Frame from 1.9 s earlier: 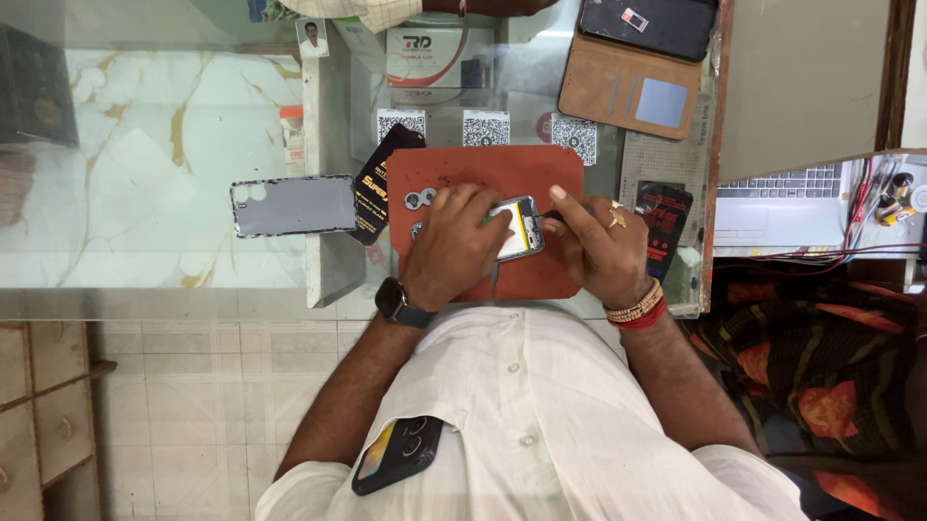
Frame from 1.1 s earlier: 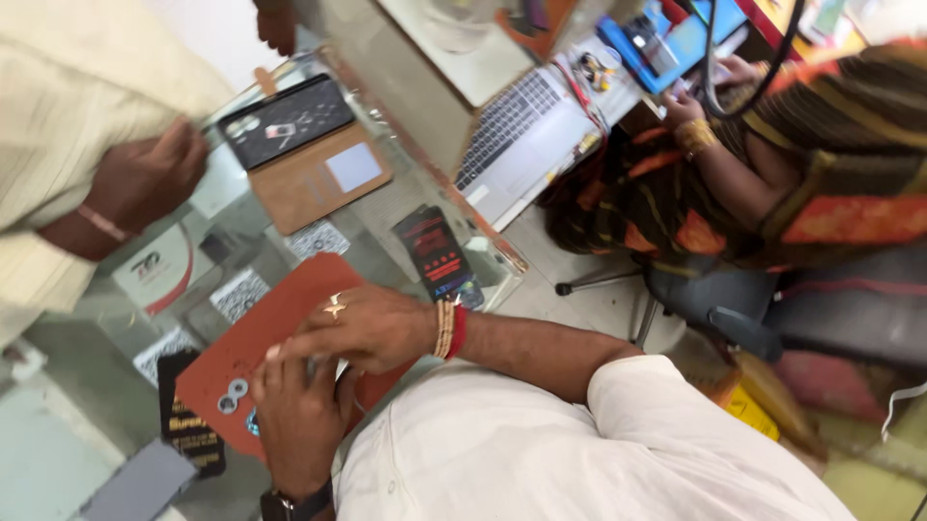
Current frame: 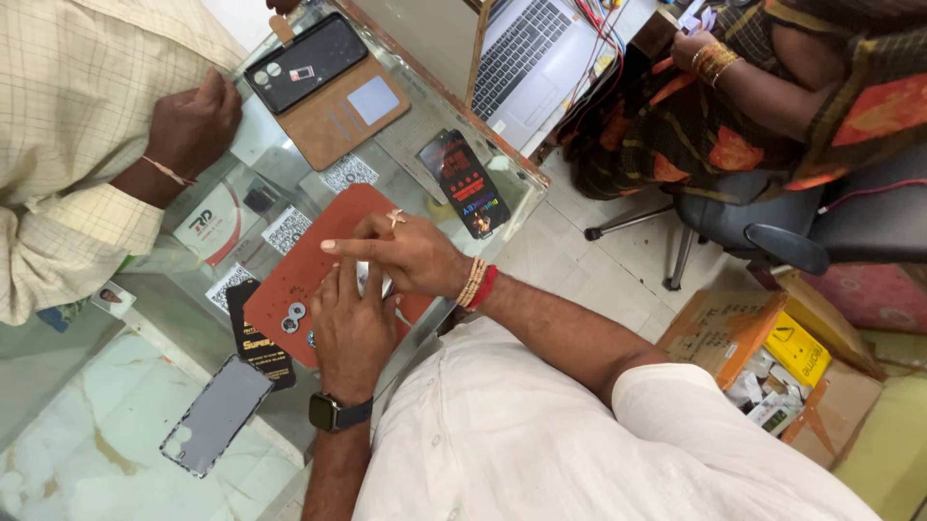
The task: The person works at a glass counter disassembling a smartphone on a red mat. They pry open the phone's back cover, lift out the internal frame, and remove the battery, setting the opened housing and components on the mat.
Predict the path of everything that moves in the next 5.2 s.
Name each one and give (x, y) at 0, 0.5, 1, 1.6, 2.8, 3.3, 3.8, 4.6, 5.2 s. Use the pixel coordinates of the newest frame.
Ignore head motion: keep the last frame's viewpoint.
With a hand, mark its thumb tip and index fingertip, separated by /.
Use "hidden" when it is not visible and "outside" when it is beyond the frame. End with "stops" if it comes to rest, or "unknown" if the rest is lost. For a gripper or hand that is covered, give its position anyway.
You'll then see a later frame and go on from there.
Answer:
smartphone with back cover removed: (355, 300) (354, 290) (350, 289) (353, 295) (361, 295) (354, 292) (353, 282) stops
left hand: (397, 298)/(375, 257) (394, 295)/(377, 269) (394, 303)/(377, 271) (397, 297)/(379, 265) (334, 276)/(335, 262) (372, 278)/(363, 262) (399, 292)/(386, 267) stops
right hand: (372, 262)/(326, 245) (373, 266)/(332, 249) (366, 261)/(324, 245) (382, 255)/(341, 238) (406, 230)/(386, 200) (394, 250)/(372, 227) (380, 282)/(352, 260) (387, 269)/(339, 255) (388, 267)/(349, 252)

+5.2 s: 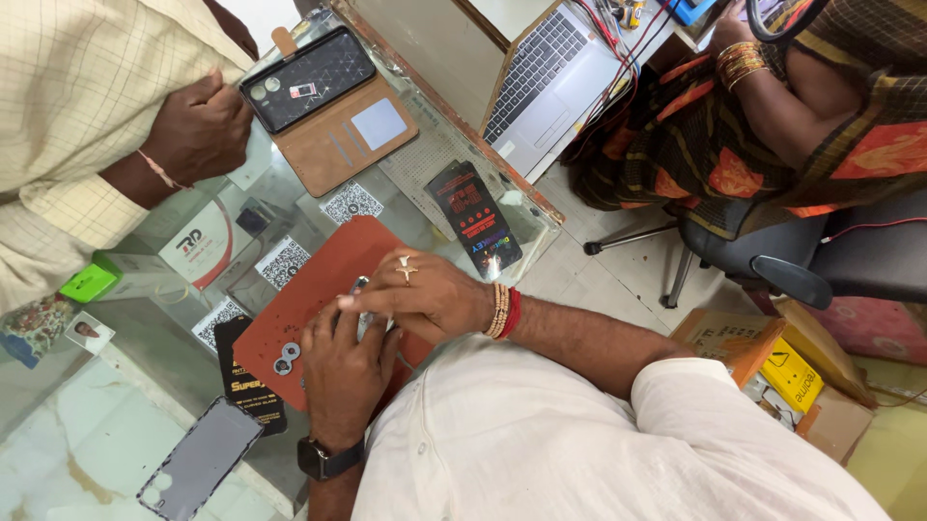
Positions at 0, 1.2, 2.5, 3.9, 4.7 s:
small black and blue screwdriver: hidden (389, 296) hidden (392, 296) (398, 270)
right hand: (389, 315)/(350, 308) (388, 318)/(348, 319) (402, 315)/(352, 311) (394, 318)/(359, 311) (408, 268)/(385, 237)

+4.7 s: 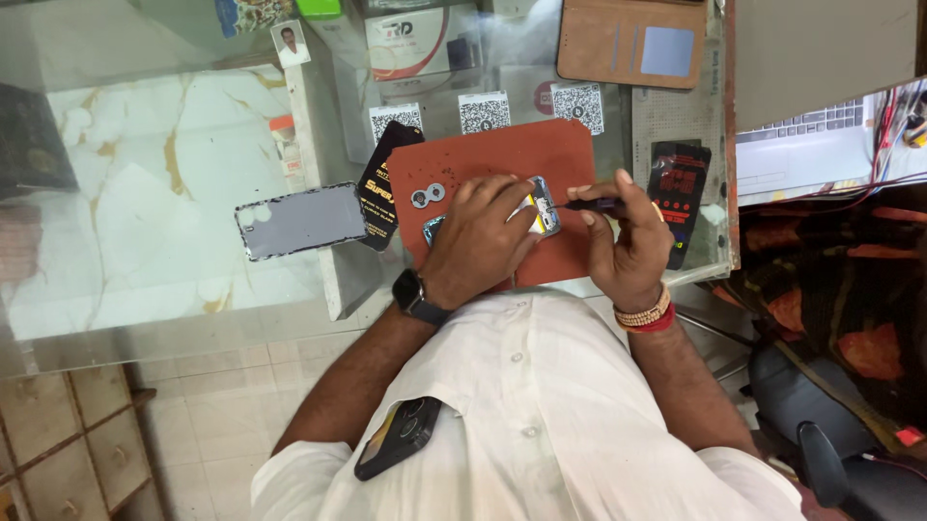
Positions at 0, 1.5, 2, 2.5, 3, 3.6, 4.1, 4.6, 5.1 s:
smartphone with back cover removed: (492, 220) (483, 227) (485, 226) (490, 226) (489, 227) (473, 231) (470, 230) (488, 231) (490, 233)
small black and blue screwdriver: (591, 204) (577, 228) (570, 225) (573, 228) (579, 228) hidden hidden (581, 234) (596, 214)
left hand: (533, 238)/(533, 212) (450, 250)/(439, 227) (462, 256)/(448, 228) (469, 259)/(454, 228) (481, 282)/(462, 226) (462, 275)/(450, 233) (462, 278)/(450, 235) (477, 281)/(460, 231) (477, 275)/(457, 229)
right hand: (591, 208)/(620, 168) (580, 232)/(578, 206) (580, 225)/(568, 210) (578, 226)/(575, 212) (573, 232)/(580, 213) (564, 252)/(557, 235) (571, 260)/(569, 240) (581, 239)/(583, 211) (597, 218)/(628, 175)

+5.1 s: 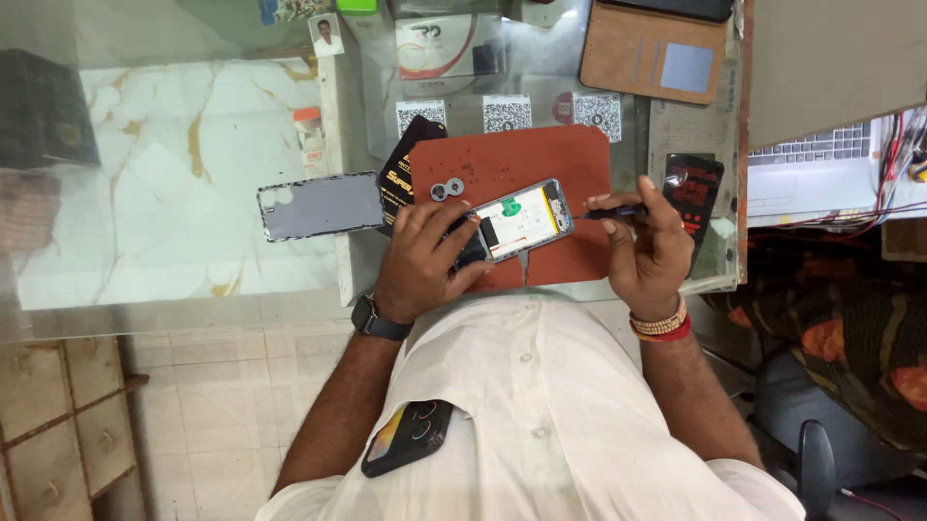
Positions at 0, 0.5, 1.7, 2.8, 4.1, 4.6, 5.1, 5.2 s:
smartphone with back cover removed: (504, 227) (507, 228) (504, 227) (512, 222) (503, 227) (501, 227) (501, 212) (487, 216)
small black and blue screwdriver: (610, 213) (529, 161) (612, 231) (627, 194) (620, 155) stops
left hand: (488, 268)/(473, 221) (493, 188)/(487, 183) (490, 264)/(480, 210) (503, 275)/(461, 196) (451, 215)/(453, 170) (449, 200)/(452, 162) (459, 181)/(455, 163) (455, 168)/(460, 142)
right hand: (610, 218)/(643, 175) (531, 171)/(552, 113) (599, 230)/(602, 209) (594, 208)/(616, 162) (542, 270)/(558, 179) (533, 263)/(538, 181) (520, 272)/(541, 214) (529, 294)/(536, 232)

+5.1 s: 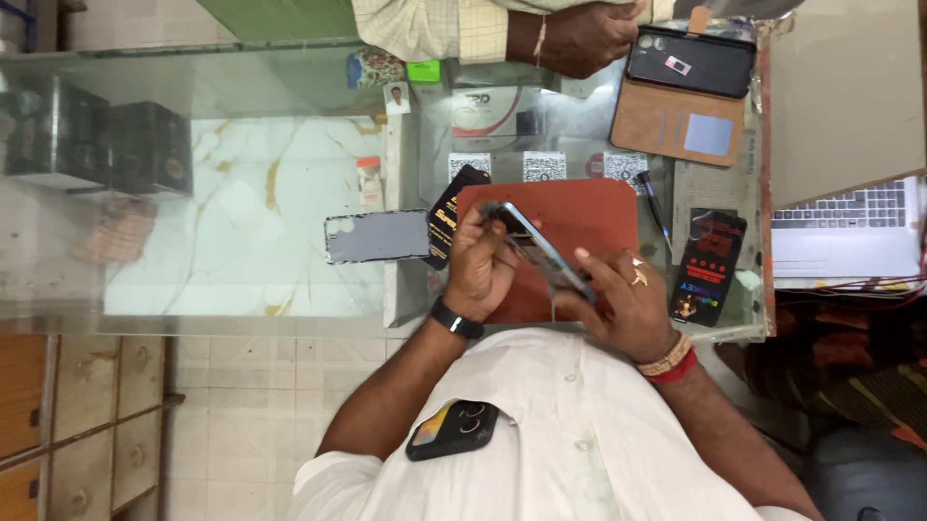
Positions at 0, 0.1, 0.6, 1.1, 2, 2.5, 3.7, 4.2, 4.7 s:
smartphone with back cover removed: (542, 250) (529, 254) (547, 298) (536, 238) (494, 259) (500, 252) (571, 224) (531, 223) (528, 221)
left hand: (505, 222)/(503, 206) (502, 210)/(508, 188) (559, 238)/(582, 226) (464, 234)/(510, 223) (484, 244)/(498, 221) (495, 242)/(496, 221) (560, 246)/(501, 173) (501, 196)/(487, 168) (488, 191)/(485, 185)
right hand: (557, 305)/(579, 252) (565, 326)/(574, 267) (582, 268)/(579, 252) (575, 270)/(586, 263) (530, 336)/(525, 305) (525, 327)/(528, 312) (616, 245)/(635, 240) (590, 255)/(586, 237) (595, 251)/(588, 244)

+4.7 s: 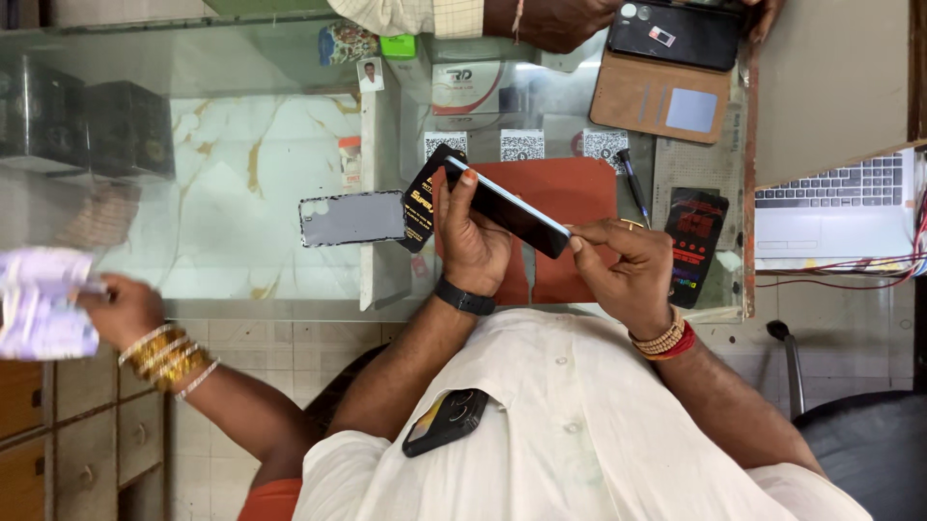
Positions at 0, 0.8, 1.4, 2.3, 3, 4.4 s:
smartphone with back cover removed: (507, 207) (509, 217) (510, 232) (535, 231) (536, 230) (544, 250)
left hand: (466, 175)/(464, 168) (482, 188)/(464, 182) (515, 205)/(481, 190) (556, 204)/(511, 178) (560, 203)/(517, 177) (568, 273)/(588, 167)
right hand: (577, 239)/(569, 231) (580, 257)/(572, 245) (572, 279)/(564, 275) (575, 279)/(565, 270) (573, 267)/(565, 267) (590, 238)/(587, 234)

